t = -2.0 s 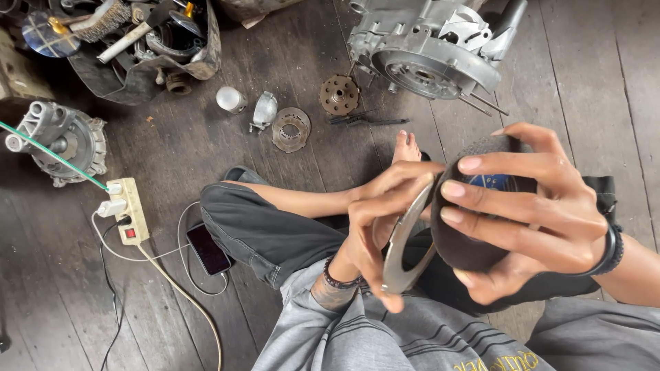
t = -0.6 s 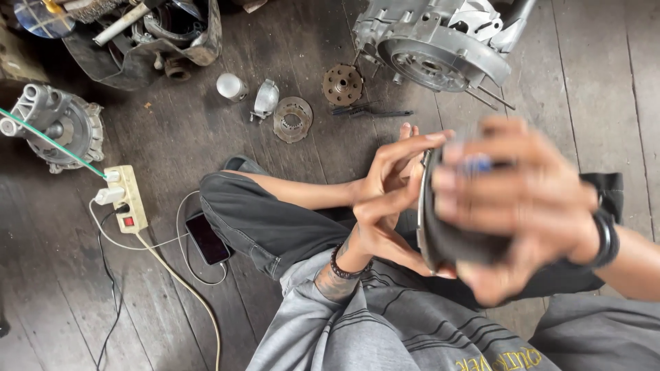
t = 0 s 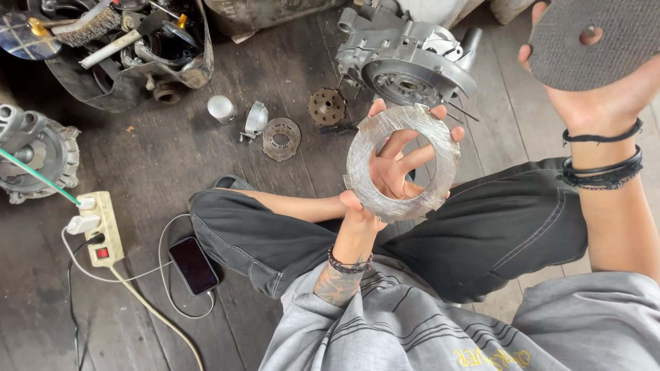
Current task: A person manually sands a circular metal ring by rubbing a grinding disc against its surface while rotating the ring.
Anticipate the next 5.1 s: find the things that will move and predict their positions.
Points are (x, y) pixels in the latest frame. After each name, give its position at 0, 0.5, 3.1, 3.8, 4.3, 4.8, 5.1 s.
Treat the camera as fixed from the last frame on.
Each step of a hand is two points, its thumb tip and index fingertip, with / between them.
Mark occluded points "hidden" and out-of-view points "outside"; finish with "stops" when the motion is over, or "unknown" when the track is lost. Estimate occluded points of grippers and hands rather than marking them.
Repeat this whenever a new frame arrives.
metal ring with tabs: (402, 163) (398, 171) (471, 115) (467, 117) (459, 119) (464, 117) (457, 123)
black grinding disc with blue label: (592, 37) (588, 77) (523, 161) (491, 192) (537, 138) (542, 134) (515, 160)
left hand: (357, 214)/(377, 94) (337, 190)/(385, 106) (454, 107)/(470, 111) (451, 108)/(464, 111) (442, 112)/(454, 109) (447, 110)/(460, 108) (437, 118)/(450, 109)
right hand: outside outside/(550, 14) (504, 169)/(503, 155) (471, 191)/(464, 183) (507, 161)/(502, 140) (512, 160)/(507, 142) (498, 168)/(493, 153)

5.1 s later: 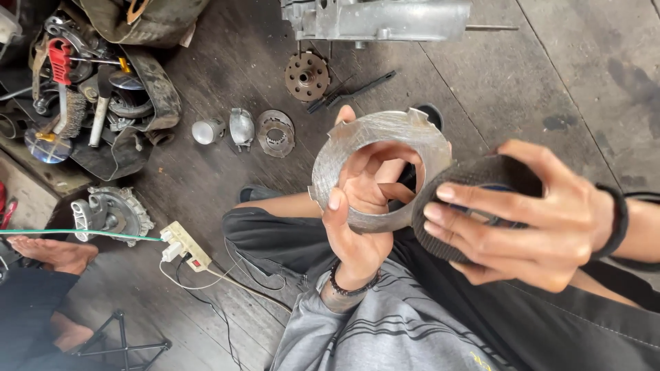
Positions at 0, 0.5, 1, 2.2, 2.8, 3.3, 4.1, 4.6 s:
metal ring with tabs: (382, 171) (394, 163) (402, 157) (409, 136) (345, 158) (365, 158) (386, 169) (388, 167)
black grinding disc with blue label: (481, 210) (526, 166) (515, 172) (530, 162) (490, 173) (504, 155) (464, 114) (459, 110)
left hand: (338, 195)/(377, 136) (360, 169)/(386, 127) (404, 125)/(443, 141) (393, 162)/(379, 120) (323, 197)/(321, 85) (342, 191)/(344, 80) (353, 178)/(399, 147) (355, 170)/(400, 140)
right hand: (454, 225)/(439, 209) (605, 155)/(454, 157) (587, 158)/(436, 155) (613, 138)/(448, 143) (492, 231)/(457, 163) (450, 202)/(464, 157) (447, 132)/(439, 117) (419, 154)/(423, 125)

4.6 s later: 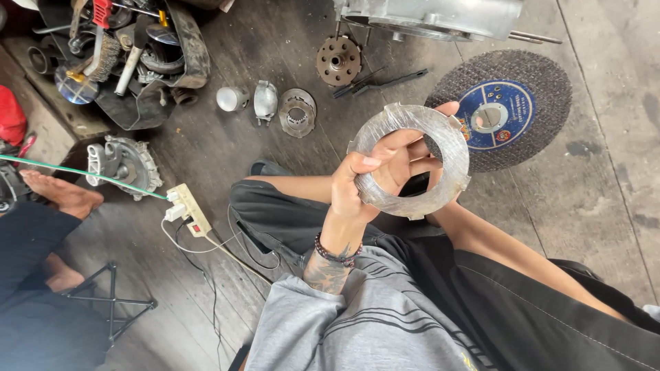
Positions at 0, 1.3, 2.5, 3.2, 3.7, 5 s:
metal ring with tabs: (408, 161) (426, 167) (434, 160) (431, 151) (428, 158) (413, 152)
black grinding disc with blue label: (495, 111) (498, 114) (547, 213) (586, 177) (548, 209) (554, 188)
left hand: (374, 159)/(426, 135) (392, 180)/(439, 144) (377, 155)/(447, 114) (385, 152)/(450, 115) (368, 144)/(455, 91) (340, 162)/(407, 67)
right hand: (438, 156)/(448, 126) (482, 120)/(469, 77) (494, 259)/(492, 214) (606, 165)/(546, 182) (507, 230)/(501, 198) (494, 231)/(507, 186)

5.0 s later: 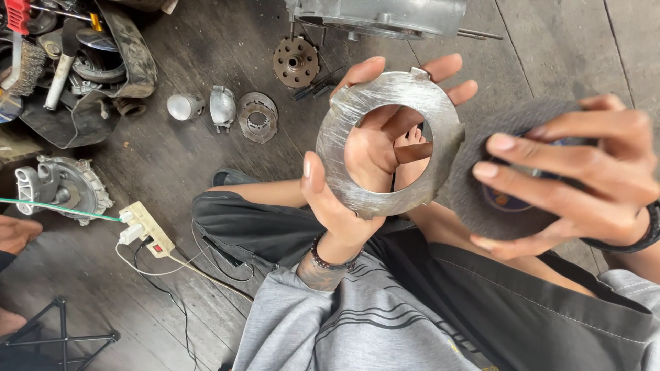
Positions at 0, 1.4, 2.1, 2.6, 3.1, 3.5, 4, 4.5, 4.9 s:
metal ring with tabs: (389, 144) (373, 151) (371, 151) (367, 172) (370, 199) (377, 198) (396, 183) (408, 179) (411, 186)
black grinding disc with blue label: (521, 170) (489, 165) (483, 173) (491, 168) (479, 204) (481, 202) (492, 186) (497, 163) (492, 168)
left hand: (317, 160)/(374, 60) (320, 194)/(329, 99) (330, 198)/(324, 105) (326, 224)/(314, 145) (341, 256)/(315, 185) (342, 255)/(327, 183) (357, 231)/(378, 116) (390, 226)/(422, 127) (468, 181)/(464, 126)
right hand: (470, 217)/(478, 173) (445, 221)/(440, 182) (446, 237)/(437, 194) (440, 223)/(447, 178) (443, 234)/(442, 201) (438, 245)/(439, 201) (448, 214)/(454, 185) (443, 238)/(454, 177) (434, 233)/(453, 171)

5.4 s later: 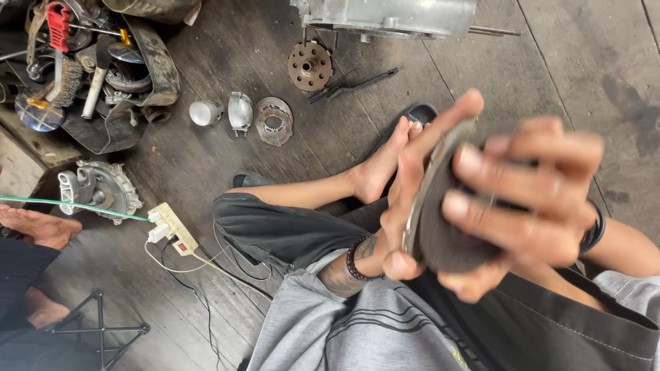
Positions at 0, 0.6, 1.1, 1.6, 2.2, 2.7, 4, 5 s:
metal ring with tabs: (428, 185) (431, 200) (426, 195) (417, 165) (391, 135) (367, 134) (395, 158) (422, 160)
black grinding disc with blue label: (472, 206) (479, 206) (476, 198) (465, 185) (457, 181) (489, 169) (505, 188) (538, 172)
left hand: (483, 164)/(460, 136) (475, 224)/(410, 227) (452, 240)/(437, 164) (423, 184)/(460, 100) (342, 157)/(384, 50) (326, 174)/(331, 73) (328, 219)/(342, 129) (366, 177)/(425, 116)
right hand: (445, 277)/(446, 217) (448, 256)/(448, 215) (447, 243)/(448, 209) (438, 233)/(428, 199) (429, 227)/(421, 184) (446, 178)/(451, 168) (581, 180)/(430, 170) (505, 253)/(517, 155)

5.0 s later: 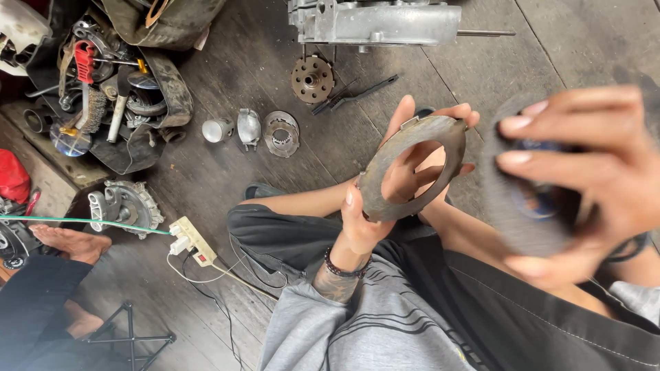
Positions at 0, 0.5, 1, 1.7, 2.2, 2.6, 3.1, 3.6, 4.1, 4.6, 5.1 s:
metal ring with tabs: (412, 168) (424, 171) (421, 178) (423, 195) (404, 218) (414, 228) (412, 234) (403, 232) (425, 224) (453, 174) (419, 214)
black grinding disc with blue label: (531, 177) (462, 197) (467, 196) (475, 196) (478, 191) (497, 196) (494, 209) (479, 203) (507, 178) (470, 216) (506, 174)
left hand: (357, 188)/(415, 123) (403, 241)/(437, 126) (398, 245)/(450, 136) (401, 223)/(462, 132) (395, 211)/(468, 140) (407, 219)/(482, 152) (408, 213)/(485, 147) (402, 214)/(480, 145) (412, 211)/(471, 153) (411, 208)/(479, 141) (401, 213)/(471, 142)
right hand: (502, 260)/(507, 161) (433, 262)/(429, 207) (441, 266)/(432, 212) (447, 238)/(434, 207) (434, 249)/(434, 213) (451, 251)/(447, 218) (446, 252)/(441, 222) (438, 251)/(434, 217) (450, 253)/(449, 205) (439, 250)/(433, 221) (445, 252)/(439, 211)

